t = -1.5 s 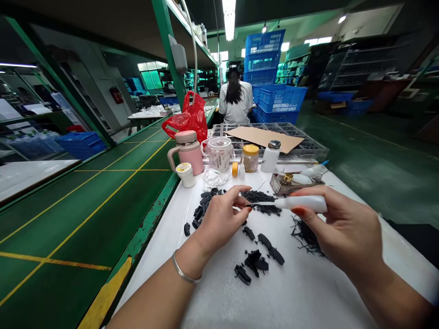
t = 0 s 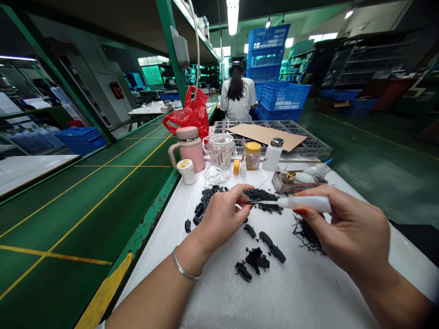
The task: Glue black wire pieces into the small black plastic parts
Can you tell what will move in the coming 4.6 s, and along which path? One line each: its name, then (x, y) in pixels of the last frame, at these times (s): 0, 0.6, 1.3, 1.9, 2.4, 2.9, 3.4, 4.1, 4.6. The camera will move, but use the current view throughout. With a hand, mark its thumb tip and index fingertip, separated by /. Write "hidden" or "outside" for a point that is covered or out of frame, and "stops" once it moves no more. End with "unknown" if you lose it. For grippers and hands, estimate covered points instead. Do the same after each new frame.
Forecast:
white glue bottle with thin nozzle: (306, 204) (306, 204) (303, 191) (291, 211) (303, 204) (307, 199) (303, 200) (301, 203) (304, 207)
small black plastic part: (249, 202) (249, 202) (252, 202) (264, 210) (278, 211) (284, 207) (281, 209) (277, 209) (278, 212)
left hand: (247, 206)/(255, 188) (247, 205)/(255, 189) (256, 206)/(255, 187) (266, 213)/(259, 183) (249, 193)/(244, 182) (247, 203)/(252, 203) (251, 207)/(256, 210) (264, 210)/(260, 209) (262, 207)/(253, 203)
right hand: (295, 203)/(297, 199) (294, 202)/(297, 199) (289, 198)/(297, 187) (267, 208)/(277, 219) (276, 204)/(283, 211) (283, 197)/(285, 206) (280, 199)/(283, 207) (277, 202)/(279, 210) (279, 209)/(281, 215)

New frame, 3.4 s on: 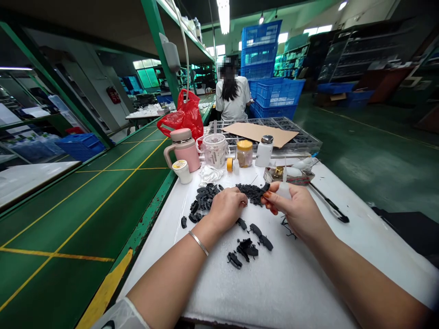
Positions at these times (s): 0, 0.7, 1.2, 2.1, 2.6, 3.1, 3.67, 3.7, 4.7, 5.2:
white glue bottle with thin nozzle: (283, 192) (281, 194) (282, 198) (283, 205) stops
small black plastic part: (264, 201) (260, 201) (260, 204) (257, 204) stops
short black wire piece: hidden (250, 201) (243, 199) (242, 204) (246, 208) (245, 204) (247, 206) stops
left hand: (242, 202)/(247, 205) (251, 203)/(248, 203) (245, 200)/(240, 197) (246, 202)/(239, 202) (249, 206)/(243, 208) (247, 201)/(243, 202) (246, 203)/(244, 200) (246, 203)/(243, 201) (252, 206)/(244, 205) (251, 206)/(245, 205)
right hand: (262, 192)/(266, 200) (260, 195)/(263, 203) (261, 201)/(263, 207) (262, 204)/(264, 210) (260, 209)/(261, 216) (261, 208)/(262, 215) stops

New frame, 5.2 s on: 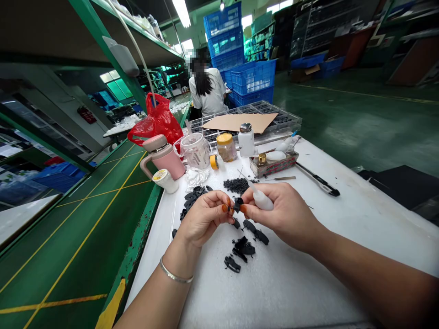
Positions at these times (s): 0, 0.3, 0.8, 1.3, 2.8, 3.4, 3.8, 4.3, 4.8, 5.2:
white glue bottle with thin nozzle: (262, 199) (262, 200) (262, 199) (261, 200) (260, 225) (265, 219) (262, 222) (263, 223) (262, 227) (259, 219)
left hand: (232, 206)/(228, 206) (232, 206)/(228, 205) (233, 207)/(228, 207) (234, 205)/(229, 206) (234, 209)/(235, 208) (233, 207)/(235, 205) (233, 206)/(236, 206) stops
right hand: (245, 206)/(248, 212) (245, 207)/(247, 213) (245, 208)/(247, 214) (244, 208)/(249, 214) (254, 207)/(239, 209) (256, 202)/(242, 204) (256, 204)/(240, 205) (256, 205)/(241, 207) (255, 208)/(242, 210) (250, 205)/(241, 208)

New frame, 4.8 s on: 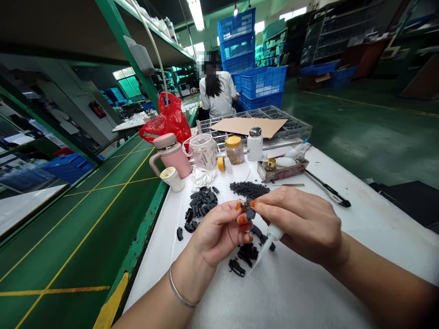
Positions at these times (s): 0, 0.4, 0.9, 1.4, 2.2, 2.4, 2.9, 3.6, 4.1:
white glue bottle with thin nozzle: (275, 232) (272, 224) (271, 225) (277, 221) (278, 227) (277, 222) (277, 204) (267, 200) (267, 201)
small black plastic part: (250, 211) (248, 209) (248, 210) (249, 209) (251, 219) (251, 214) (253, 203) stops
left hand: (245, 210)/(249, 210) (248, 214)/(246, 212) (248, 209)/(244, 213) (244, 204)/(244, 204) (245, 211)/(239, 212) (246, 207)/(236, 209) (238, 195)/(240, 202) (243, 203)/(243, 194) (244, 203)/(246, 198)
right hand: (268, 213)/(255, 214) (261, 208)/(253, 211) (259, 212)/(253, 214) (259, 209)/(253, 211) (260, 218)/(254, 220) (259, 216)/(255, 217) (253, 205)/(257, 210) (246, 203)/(253, 214) (246, 207)/(253, 218)

